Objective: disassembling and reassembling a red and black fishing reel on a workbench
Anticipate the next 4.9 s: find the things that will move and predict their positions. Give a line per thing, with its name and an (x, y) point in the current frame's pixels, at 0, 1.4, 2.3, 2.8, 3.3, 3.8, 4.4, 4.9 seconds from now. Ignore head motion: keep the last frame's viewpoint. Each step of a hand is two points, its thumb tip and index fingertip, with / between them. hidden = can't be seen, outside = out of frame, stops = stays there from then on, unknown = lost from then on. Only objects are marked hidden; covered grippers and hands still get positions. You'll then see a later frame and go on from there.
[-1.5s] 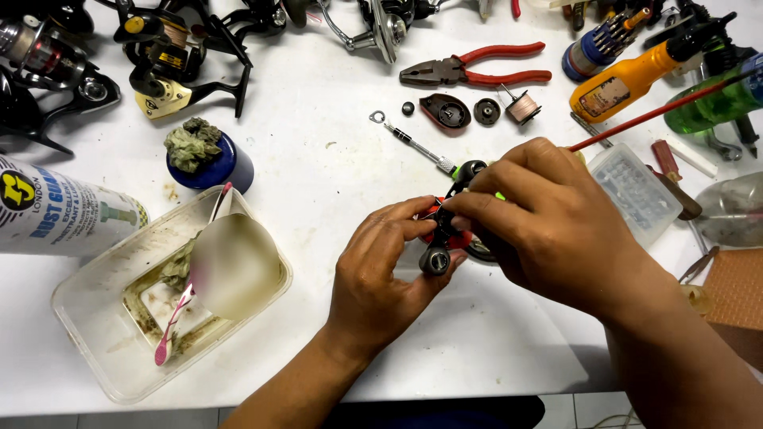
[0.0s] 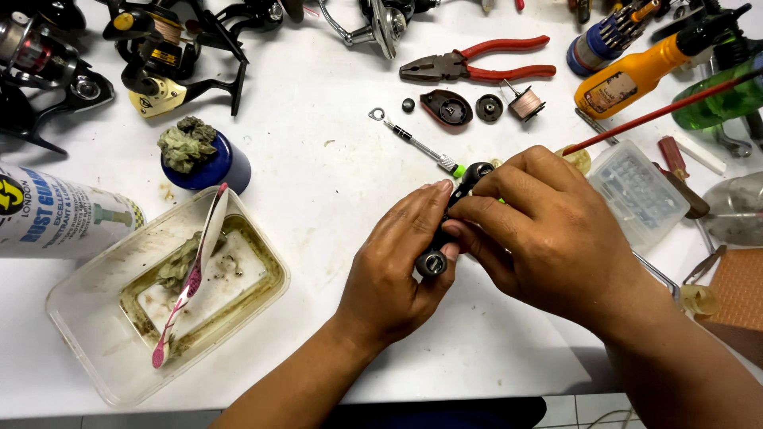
red and black fishing reel: (448, 224) (453, 221) (449, 225) (446, 225) (457, 235) (457, 259) (468, 275) (469, 275)
left hand: (453, 245)/(449, 187) (453, 239)/(451, 195) (453, 236)/(447, 197) (464, 250)/(439, 188) (462, 244)/(450, 198) (467, 252)/(453, 225) (460, 253)/(438, 260) (441, 252)/(429, 275)
right hand: (444, 221)/(456, 214) (459, 223)/(457, 210) (457, 225)/(460, 212) (466, 222)/(453, 202) (477, 229)/(491, 158) (523, 256)/(508, 235) (487, 286)/(482, 250) (480, 282)/(477, 253)

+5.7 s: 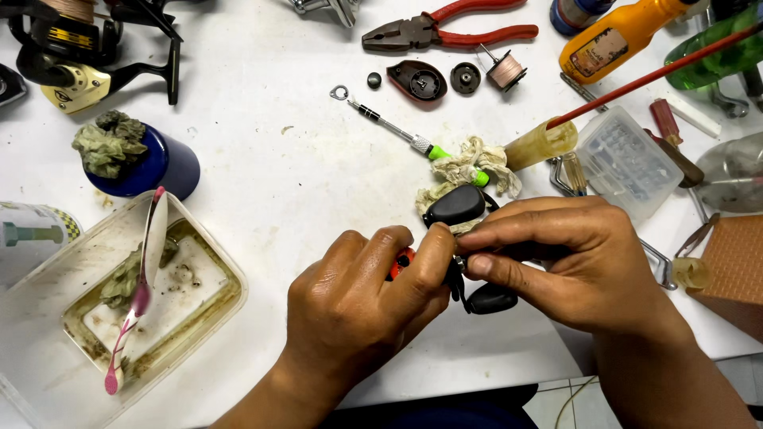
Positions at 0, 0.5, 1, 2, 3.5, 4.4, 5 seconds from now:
red and black fishing reel: (444, 268) (446, 268) (452, 273) (443, 272) (434, 278) stops
left hand: (421, 252)/(442, 232) (428, 252)/(444, 244) (439, 258)/(446, 241) (480, 306)/(441, 242) (475, 309)/(435, 245) (476, 327)/(436, 249) (476, 323)/(436, 245)
right hand: (469, 267)/(462, 244) (466, 276)/(476, 244) (469, 277)/(469, 260) (465, 265)/(460, 266) (456, 279)/(451, 257) (458, 278)/(462, 269) (475, 274)/(462, 264)

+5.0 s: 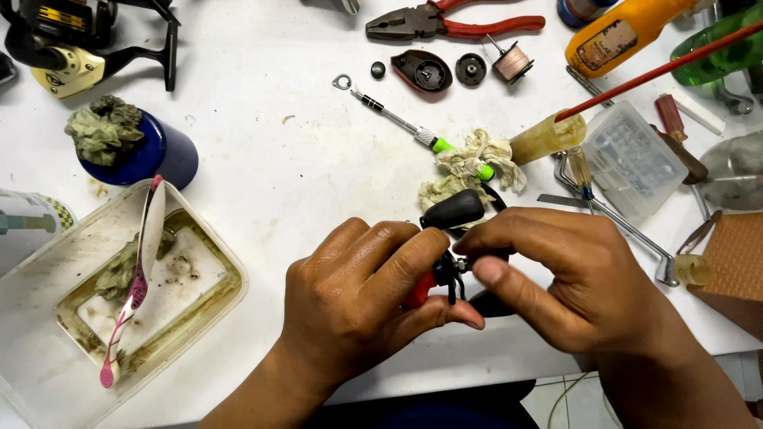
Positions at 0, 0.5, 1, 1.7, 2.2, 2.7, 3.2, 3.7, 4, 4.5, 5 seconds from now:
red and black fishing reel: (441, 273) (442, 273) (446, 276) (436, 275) (438, 274) (444, 285) (390, 277) (329, 282) (328, 283) (365, 289) (321, 250)
small metal handle nut: (461, 265) (463, 267) (464, 266) (465, 265) (469, 264) (488, 282) (525, 242) (510, 207) (503, 190) hidden hidden
left hand: (484, 317)/(444, 237) (482, 316)/(445, 241) (482, 313)/(445, 244) (488, 321)/(439, 235) (493, 334)/(440, 235) (492, 362)/(440, 254) (404, 376)/(326, 236) (302, 409)/(238, 233) (342, 399)/(246, 245) (385, 392)/(308, 232) (321, 333)/(250, 186)
right hand: (484, 267)/(469, 258) (467, 272)/(474, 268) (473, 270)/(474, 274) (469, 273)/(466, 257) (490, 261)/(475, 255) (495, 296)/(492, 266) (527, 254)/(520, 225) (518, 209)/(505, 191) (518, 195)/(491, 179) (508, 207)/(473, 204) (526, 182)/(515, 160)

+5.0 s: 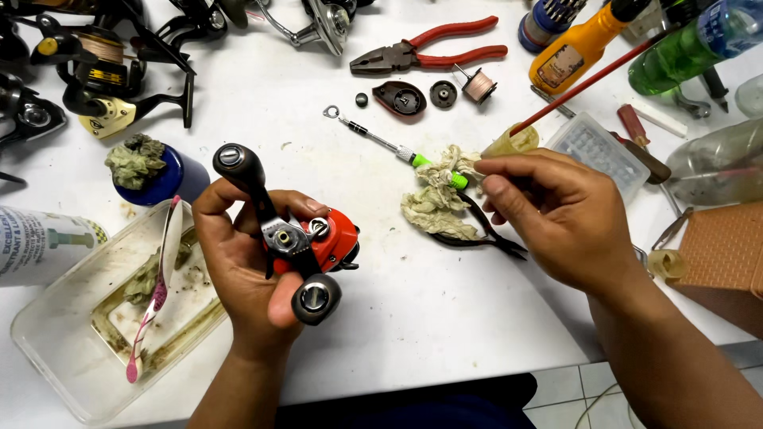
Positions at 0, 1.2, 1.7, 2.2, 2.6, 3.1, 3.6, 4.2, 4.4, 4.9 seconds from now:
red and black fishing reel: (308, 243) (341, 274) (345, 277) (344, 266) (347, 251) (357, 253) (368, 254) stops
left hand: (304, 302)/(252, 196) (373, 365)/(308, 232) (376, 364)/(315, 230) (377, 348)/(312, 222) (401, 301)/(311, 195) (431, 294)/(321, 194) (438, 297)/(336, 200) (438, 300)/(344, 211) stops
right hand: (488, 185)/(478, 168) (439, 223)/(409, 201) (439, 212)/(423, 199) (428, 229)/(419, 212) (439, 204)/(431, 191) (452, 194)/(449, 174) (421, 243)/(428, 227) (423, 255)/(403, 237) (418, 254)/(412, 229) (415, 248)/(418, 233)

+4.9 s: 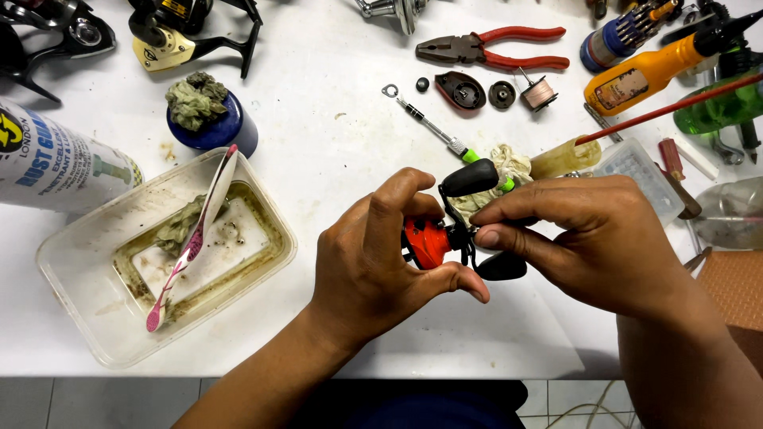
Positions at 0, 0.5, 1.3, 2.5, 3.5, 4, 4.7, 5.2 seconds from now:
left hand: (494, 296)/(423, 186) (497, 295)/(426, 189) (496, 298)/(426, 191) (495, 307)/(432, 195) stops
right hand: (477, 239)/(482, 225) (482, 250)/(499, 227) (482, 243)/(487, 237) (479, 249)/(486, 251) (482, 249)/(487, 248) stops

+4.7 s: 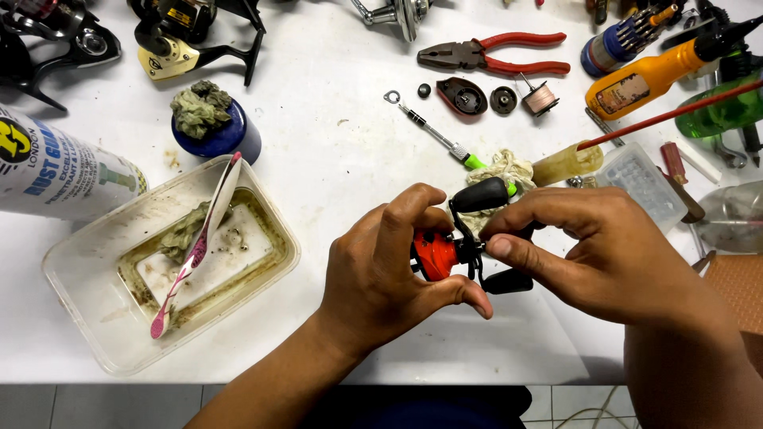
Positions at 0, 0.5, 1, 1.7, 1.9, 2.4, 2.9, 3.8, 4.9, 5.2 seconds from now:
red and black fishing reel: (445, 253) (444, 253) (446, 254) (461, 250) (456, 251) (448, 252) (452, 254) (451, 264) (456, 218) (471, 225)
silver offset ring wrench: (575, 182) (575, 182) (575, 182) (575, 182) (575, 182) (575, 182) (575, 182) (575, 182) (618, 235) (594, 214)
screwdriver with clear amber handle: hidden hidden hidden (592, 196) (592, 196) (592, 196) (592, 196) (592, 196) (592, 196) (560, 215)
left hand: (498, 311)/(435, 200) (500, 306)/(435, 201) (501, 301)/(436, 202) (465, 241)/(457, 210) (453, 219)/(441, 240) (447, 217)/(437, 248) (447, 216)/(446, 242) (427, 223)/(459, 237) (473, 246)/(480, 208) (507, 237)/(488, 221)
right hand: (487, 250)/(494, 247) (483, 252)/(488, 249) (481, 251)/(490, 254) (476, 251)/(481, 251) (472, 248)/(478, 248) (467, 247)/(472, 248) (482, 251)/(486, 253) (527, 242)/(489, 243) (619, 227)/(617, 214) (612, 233)/(606, 219)

